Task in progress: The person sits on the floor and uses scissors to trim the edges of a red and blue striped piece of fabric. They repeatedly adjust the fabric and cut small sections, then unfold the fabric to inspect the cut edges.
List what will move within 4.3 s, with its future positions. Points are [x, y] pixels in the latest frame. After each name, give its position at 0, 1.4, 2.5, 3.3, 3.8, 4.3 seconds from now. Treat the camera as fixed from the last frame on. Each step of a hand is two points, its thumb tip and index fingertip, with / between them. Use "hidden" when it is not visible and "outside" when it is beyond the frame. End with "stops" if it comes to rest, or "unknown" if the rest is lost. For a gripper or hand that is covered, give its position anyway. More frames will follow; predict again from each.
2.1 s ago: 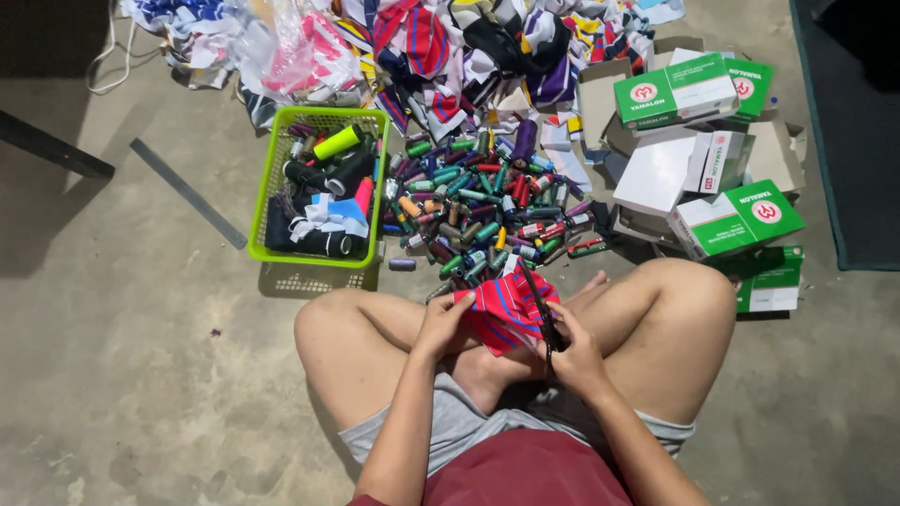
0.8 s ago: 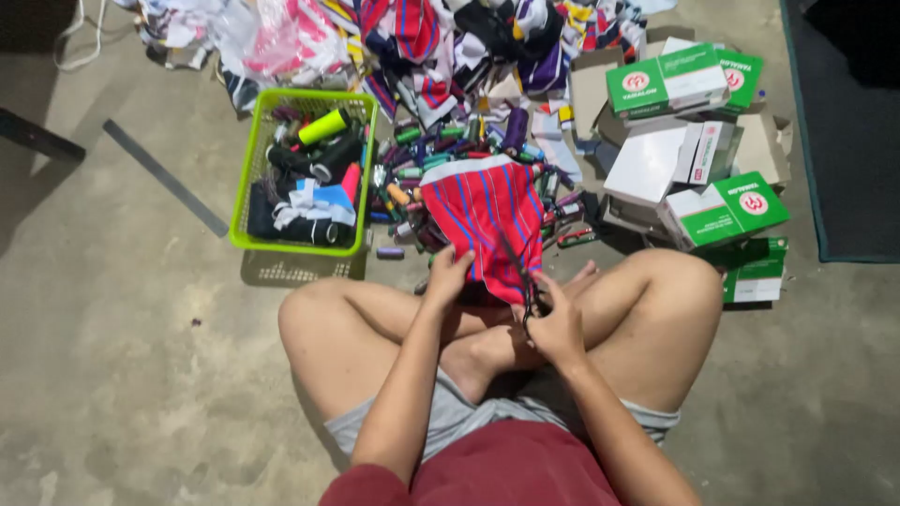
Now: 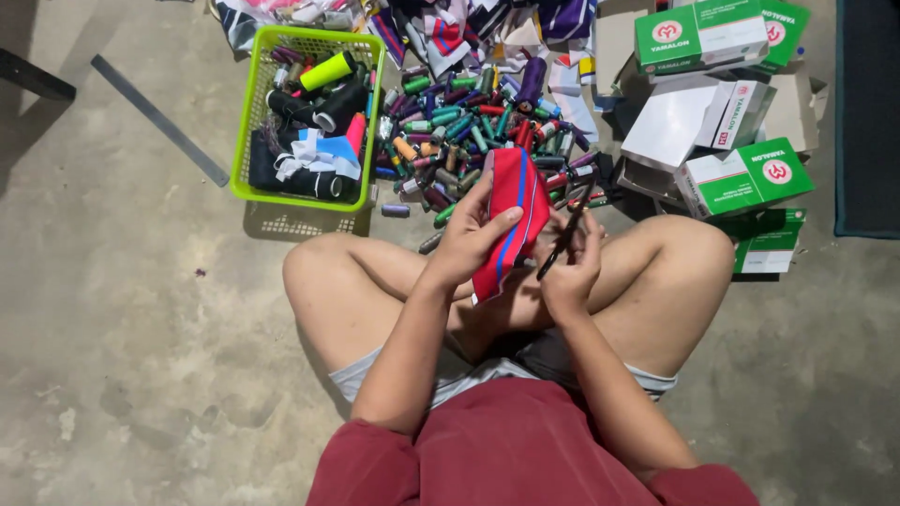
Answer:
red and blue striped fabric: [512, 218] [518, 223] [524, 230] [531, 239] stops
black scissors: [567, 233] [555, 333] [549, 339] [549, 329] stops
left hand: [523, 214]/[521, 175] [533, 252]/[522, 164] [539, 271]/[532, 177] [547, 274]/[544, 181] stops
right hand: [536, 239]/[580, 209] [545, 383]/[547, 312] [525, 370]/[539, 307] [522, 368]/[541, 306] [521, 367]/[534, 306] [521, 368]/[534, 302]

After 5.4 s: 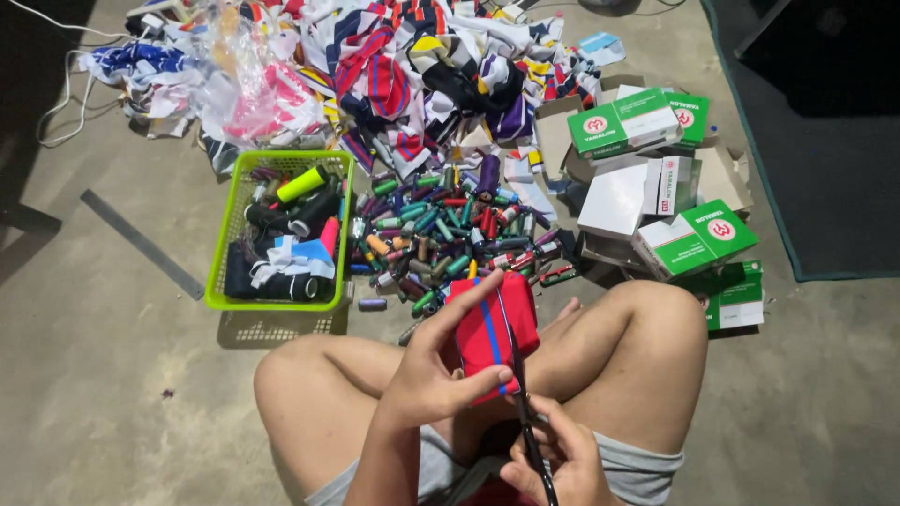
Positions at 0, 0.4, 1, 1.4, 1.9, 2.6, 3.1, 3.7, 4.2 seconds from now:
red and blue striped fabric: [492, 327] [492, 329] [491, 336] [470, 324] [484, 358] [478, 266] [467, 276] [481, 297] [485, 307]
black scissors: [526, 422] [528, 423] [526, 428] [548, 393] [527, 355] [573, 271] [533, 308] [510, 378] [519, 386]
left hand: [509, 369]/[497, 277] [509, 369]/[498, 276] [509, 377]/[495, 281] [485, 358]/[467, 270] [455, 339]/[460, 317] [456, 285]/[456, 238] [470, 322]/[468, 299] [477, 304]/[468, 262] [483, 327]/[474, 267]
right hand: [503, 471]/[510, 399] [496, 464]/[511, 392] [498, 465]/[516, 401] [516, 433]/[541, 382] [516, 379]/[518, 337] [549, 300]/[571, 246] [518, 330]/[534, 300] [499, 409]/[505, 365] [505, 420]/[510, 368]

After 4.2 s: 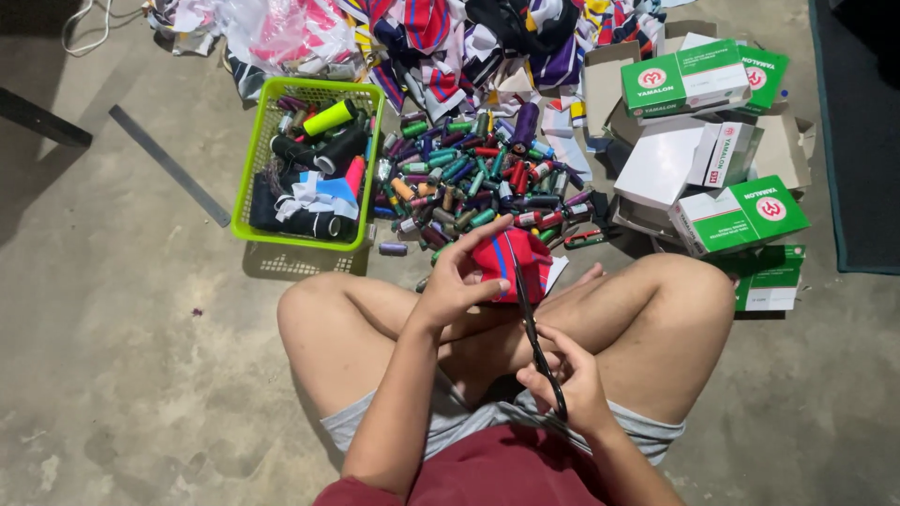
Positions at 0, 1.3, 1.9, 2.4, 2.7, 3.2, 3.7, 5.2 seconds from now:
red and blue striped fabric: [513, 264] [506, 296] [512, 297] [511, 298] [513, 300] [516, 303] [512, 303] [487, 213]
black scissors: [536, 344] [541, 371] [542, 372] [542, 373] [543, 373] [544, 376] [541, 371] [559, 248]
left hand: [509, 284]/[506, 222] [518, 333]/[521, 252] [524, 336]/[531, 256] [520, 336]/[530, 256] [520, 339]/[534, 262] [524, 342]/[537, 263] [518, 335]/[529, 258] [468, 255]/[476, 236]
right hand: [519, 375]/[529, 326] [526, 425]/[534, 356] [522, 420]/[536, 356] [521, 417]/[538, 356] [520, 418]/[536, 356] [521, 418]/[537, 357] [520, 414]/[529, 356] [545, 256]/[564, 220]

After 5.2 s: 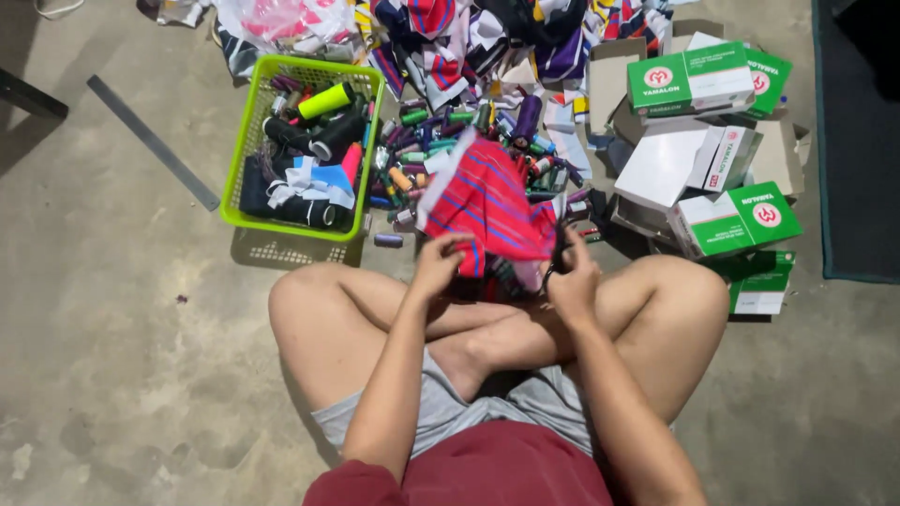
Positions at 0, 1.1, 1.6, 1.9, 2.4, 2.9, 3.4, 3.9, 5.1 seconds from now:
red and blue striped fabric: [488, 211] [490, 216] [512, 256] [517, 259] [513, 260] [511, 264] [522, 286] [522, 291] [520, 297]
black scissors: [558, 250] [549, 251] [594, 286] [610, 318] [546, 375] [540, 378] [540, 384] [539, 389] [539, 394]
left hand: [466, 252]/[475, 233] [460, 251]/[466, 227] [516, 254]/[515, 197] [519, 264]/[522, 196] [522, 296]/[524, 212] [518, 304]/[520, 213] [531, 331]/[537, 233] [532, 340]/[535, 244] [534, 346]/[530, 248]
right hand: [544, 257]/[566, 222] [536, 271]/[551, 237] [562, 316]/[597, 280] [580, 353]/[601, 311] [547, 447]/[535, 366] [534, 449]/[533, 368] [521, 443]/[532, 363] [517, 448]/[531, 365] [516, 459]/[536, 368]

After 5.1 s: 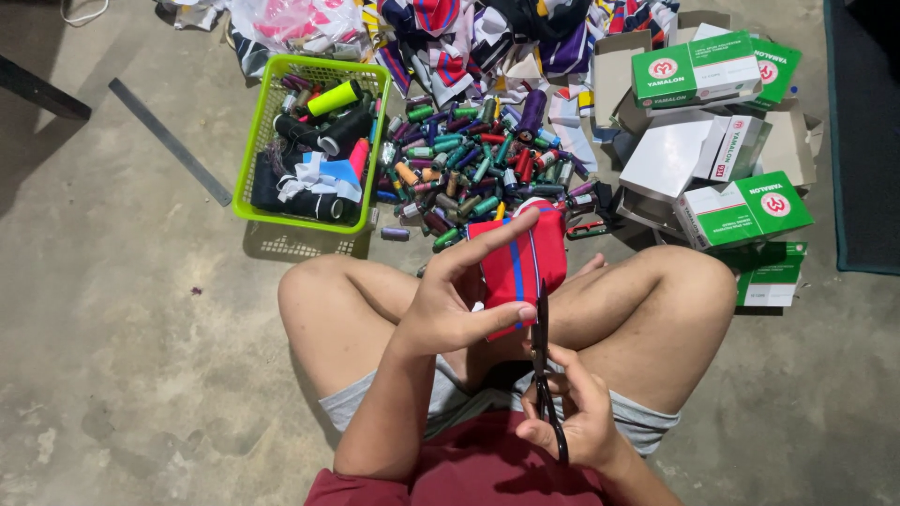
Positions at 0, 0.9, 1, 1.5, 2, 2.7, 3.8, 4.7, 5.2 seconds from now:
left hand: [533, 311]/[528, 216] [538, 315]/[535, 221] [537, 314]/[534, 222] [539, 315]/[536, 225] [533, 297]/[533, 224] [522, 279]/[516, 209] [533, 306]/[520, 209] [530, 320]/[526, 218] [529, 325]/[524, 222]

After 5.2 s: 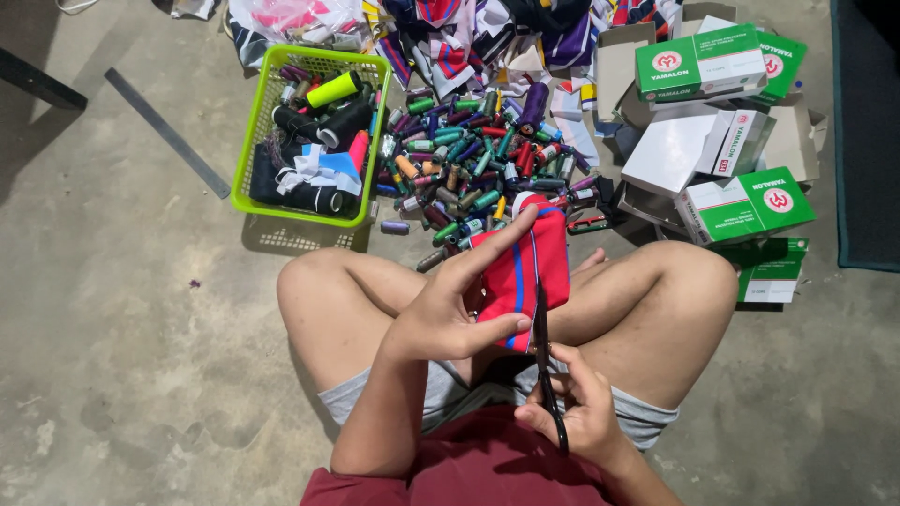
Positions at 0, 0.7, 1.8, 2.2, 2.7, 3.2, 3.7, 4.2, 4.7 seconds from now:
red and blue striped fabric: [523, 270] [488, 254] [512, 252] [517, 264] [518, 268] [518, 272] [520, 276] [520, 280] [510, 271]
black scissors: [543, 364] [508, 348] [538, 347] [539, 348] [539, 350] [537, 354] [538, 357] [537, 361] [527, 352]
left hand: [531, 321]/[527, 216] [459, 242]/[473, 230] [526, 290]/[530, 206] [532, 313]/[541, 216] [532, 323]/[541, 220] [530, 328]/[540, 224] [531, 335]/[546, 232] [531, 342]/[547, 237] [520, 275]/[532, 233]
right hand: [519, 413]/[543, 348] [504, 384]/[495, 344] [549, 423]/[525, 324] [536, 421]/[533, 324] [530, 422]/[533, 327] [519, 418]/[534, 325] [513, 422]/[544, 332] [513, 416]/[550, 343] [514, 410]/[526, 336]

